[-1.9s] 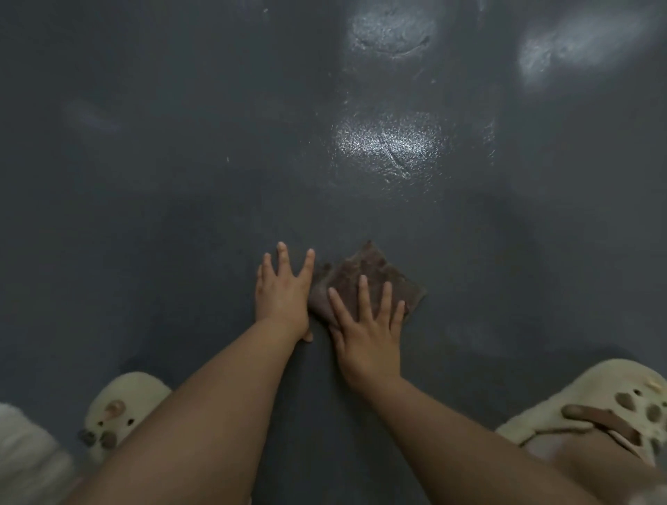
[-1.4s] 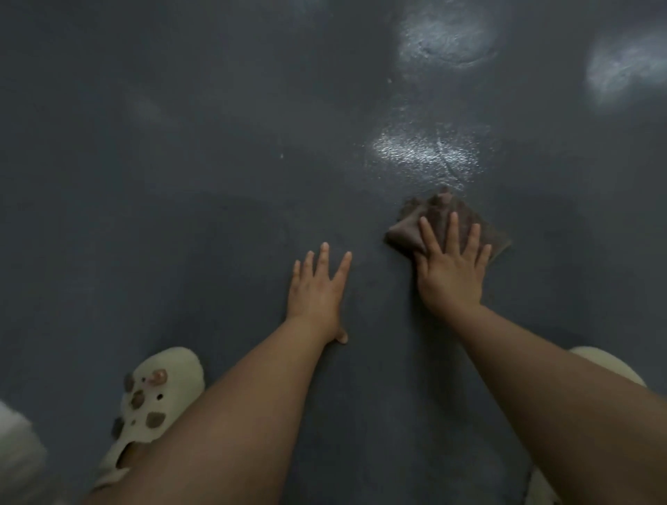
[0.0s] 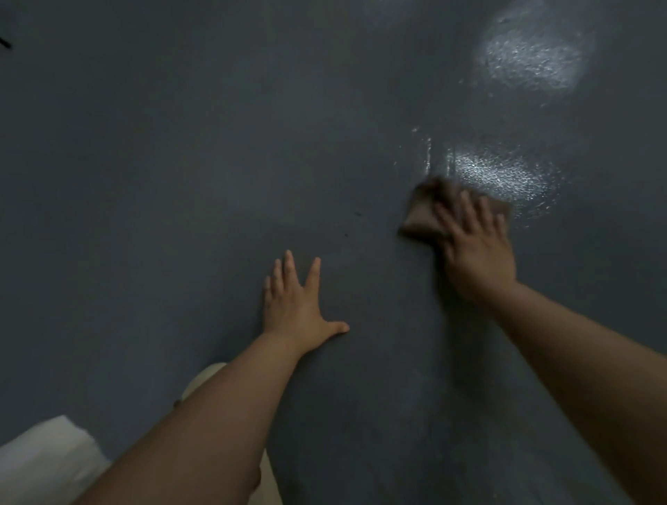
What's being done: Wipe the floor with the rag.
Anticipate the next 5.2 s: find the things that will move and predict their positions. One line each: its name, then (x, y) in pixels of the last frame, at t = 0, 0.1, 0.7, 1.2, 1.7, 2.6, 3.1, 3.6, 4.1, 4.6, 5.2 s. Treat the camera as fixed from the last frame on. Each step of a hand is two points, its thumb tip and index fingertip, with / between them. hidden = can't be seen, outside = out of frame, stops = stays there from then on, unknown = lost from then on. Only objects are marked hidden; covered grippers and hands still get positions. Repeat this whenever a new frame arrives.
brown rag: (453, 213) (463, 199) (429, 182) (292, 253) (295, 183) (274, 186) (194, 267) (302, 268) (208, 297) (304, 280) (355, 362)
left hand: (349, 321)/(317, 249) (351, 322)/(313, 248) (351, 317)/(297, 246) (261, 274)/(240, 250) (333, 183)/(315, 151) (314, 193)/(297, 158) (233, 249)/(196, 241) (342, 288)/(331, 249) (245, 279)/(209, 272) (338, 295)/(328, 255) (402, 393)/(378, 354)
right hand: (435, 234)/(434, 204) (435, 214)/(445, 183) (408, 200)/(414, 169) (291, 272)/(283, 244) (354, 228)/(362, 201) (355, 241)/(359, 202) (357, 243)/(361, 203) (385, 281)/(391, 241) (393, 287)/(391, 245) (393, 282)/(391, 243) (397, 282)/(392, 243)

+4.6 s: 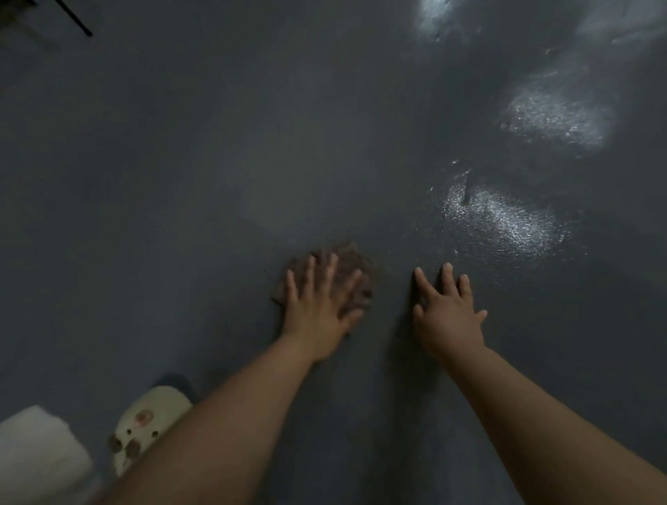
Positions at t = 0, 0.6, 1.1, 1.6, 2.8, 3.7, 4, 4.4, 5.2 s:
brown rag: (328, 285) (366, 374) (211, 304) (415, 385) (471, 422) (539, 335) (450, 314) (434, 279) (526, 429)
left hand: (359, 305)/(354, 265) (411, 412)/(390, 370) (243, 295)/(210, 283) (425, 438)/(422, 392) (418, 485)/(419, 381) (424, 439)/(408, 347) (415, 431)/(401, 346) (412, 432)/(400, 348) (413, 436)/(404, 354)
right hand: (416, 301)/(418, 263) (420, 301)/(418, 263) (419, 299)/(417, 263) (445, 300)/(440, 270) (417, 428)/(433, 369) (496, 313)/(520, 285) (418, 325)/(409, 289) (395, 281)/(392, 250) (483, 408)/(502, 374)

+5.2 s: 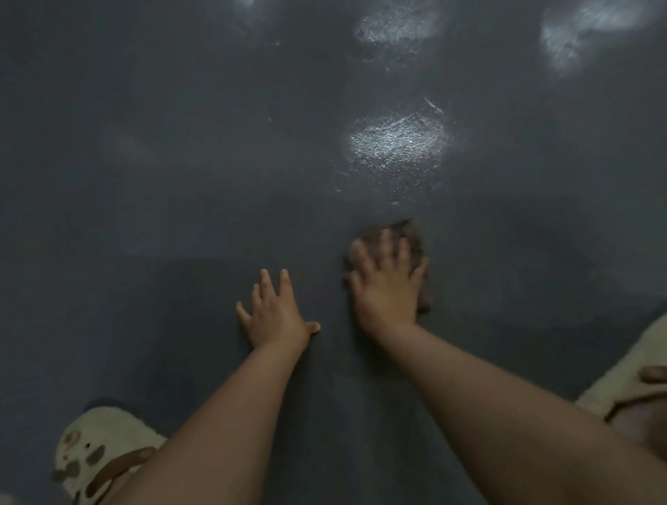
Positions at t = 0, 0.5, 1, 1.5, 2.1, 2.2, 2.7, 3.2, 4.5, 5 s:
brown rag: (390, 264) (472, 258) (512, 272) (643, 281) (571, 287) (633, 281) (633, 301) outside outside outside
left hand: (317, 321)/(279, 266) (421, 344)/(407, 265) (443, 355)/(441, 273) (444, 356)/(439, 274) (444, 357)/(439, 274) (446, 356)/(443, 274) (549, 389)/(559, 302) (553, 391)/(559, 302) (548, 388)/(556, 300) (545, 387)/(554, 300)
right hand: (354, 269)/(358, 237) (446, 278)/(441, 249) (468, 279)/(477, 245) (606, 274)/(630, 248) (537, 300)/(532, 268) (595, 282)/(608, 249) (594, 296)/(607, 263) (647, 336)/outside outside outside

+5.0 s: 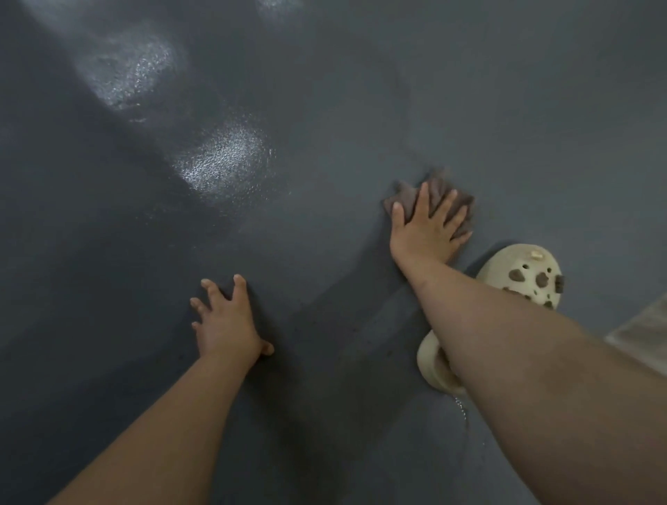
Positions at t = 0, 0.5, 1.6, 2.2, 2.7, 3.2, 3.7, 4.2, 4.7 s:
brown rag: (430, 211) (408, 165) (281, 329) (227, 419) (234, 377) (239, 329) (204, 290) (40, 378) (105, 379)
left hand: (272, 345)/(234, 271) (271, 343)/(234, 271) (233, 366)/(209, 300) outside/(144, 422) (218, 451)/(209, 399) (250, 370)/(254, 326) (235, 305)/(216, 267) (102, 347)/(61, 335) (137, 414)/(129, 377)
right hand: (399, 206)/(428, 186) (368, 162)/(391, 140) (238, 350)/(243, 307) (248, 471)/(250, 418) (277, 374)/(274, 359) (270, 302)/(267, 295) (255, 299)/(259, 269) (233, 313)/(226, 284) (245, 308)/(236, 283)

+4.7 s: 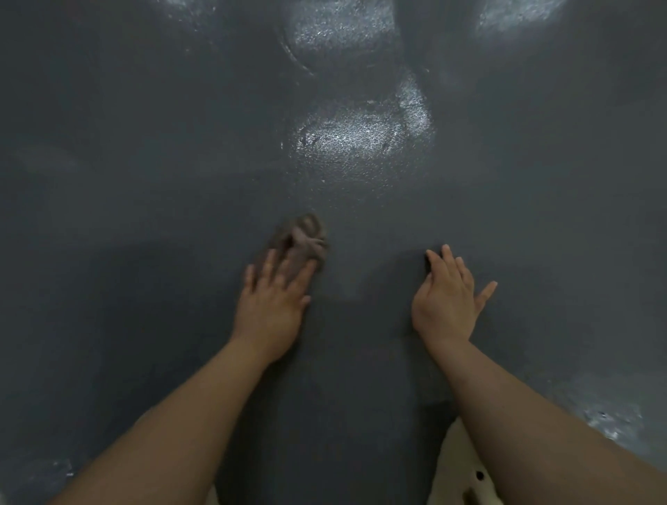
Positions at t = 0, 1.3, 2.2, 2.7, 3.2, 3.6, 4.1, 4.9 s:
brown rag: (292, 256) (271, 299) (164, 345) (175, 283) (89, 185) (160, 145) (39, 203) outside
left hand: (302, 299)/(302, 267) (311, 334)/(299, 292) (215, 374)/(194, 336) (212, 304)/(198, 267) (111, 193)/(84, 170) (185, 153)/(176, 124) (92, 200)/(64, 186) (29, 411)/outside
right hand: (435, 275)/(432, 249) (315, 301)/(321, 270) (204, 325)/(193, 295) (223, 274)/(224, 247) (216, 227)/(221, 192) (213, 224)/(223, 196) (270, 228)/(283, 202) (167, 370)/(169, 330)

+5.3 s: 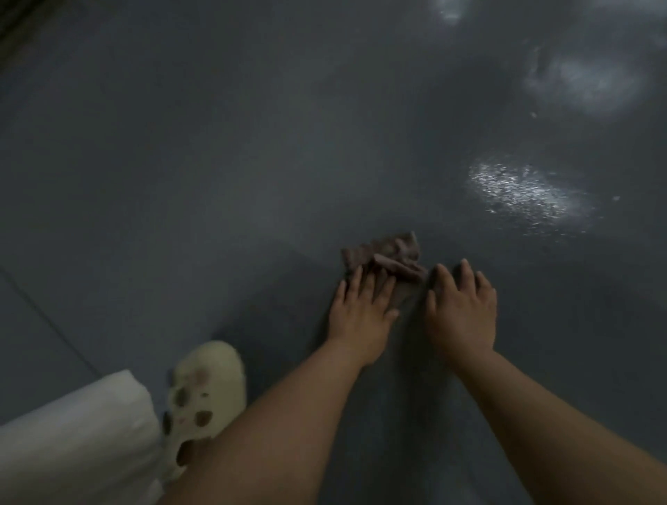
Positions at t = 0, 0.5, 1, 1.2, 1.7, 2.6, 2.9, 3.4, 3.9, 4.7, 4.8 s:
brown rag: (384, 264) (307, 241) (220, 222) (232, 259) (245, 271) (326, 360) (327, 329) (332, 316) (258, 320) (377, 360) (456, 361)
left hand: (395, 302)/(389, 265) (343, 270)/(334, 237) (244, 240)/(224, 222) (265, 277)/(245, 261) (264, 294)/(245, 269) (321, 337)/(319, 321) (300, 288)/(297, 281) (292, 393)/(260, 315) (291, 389)/(220, 333) (293, 390)/(240, 321) (294, 389)/(242, 320)
right hand: (430, 287)/(440, 260) (381, 271)/(387, 242) (380, 273)/(387, 244) (380, 269)/(387, 243) (384, 287)/(389, 259) (354, 347)/(359, 341) (368, 299)/(394, 291) (305, 323)/(332, 286) (243, 335)/(233, 303) (364, 388)/(370, 353) (434, 378)/(447, 343)

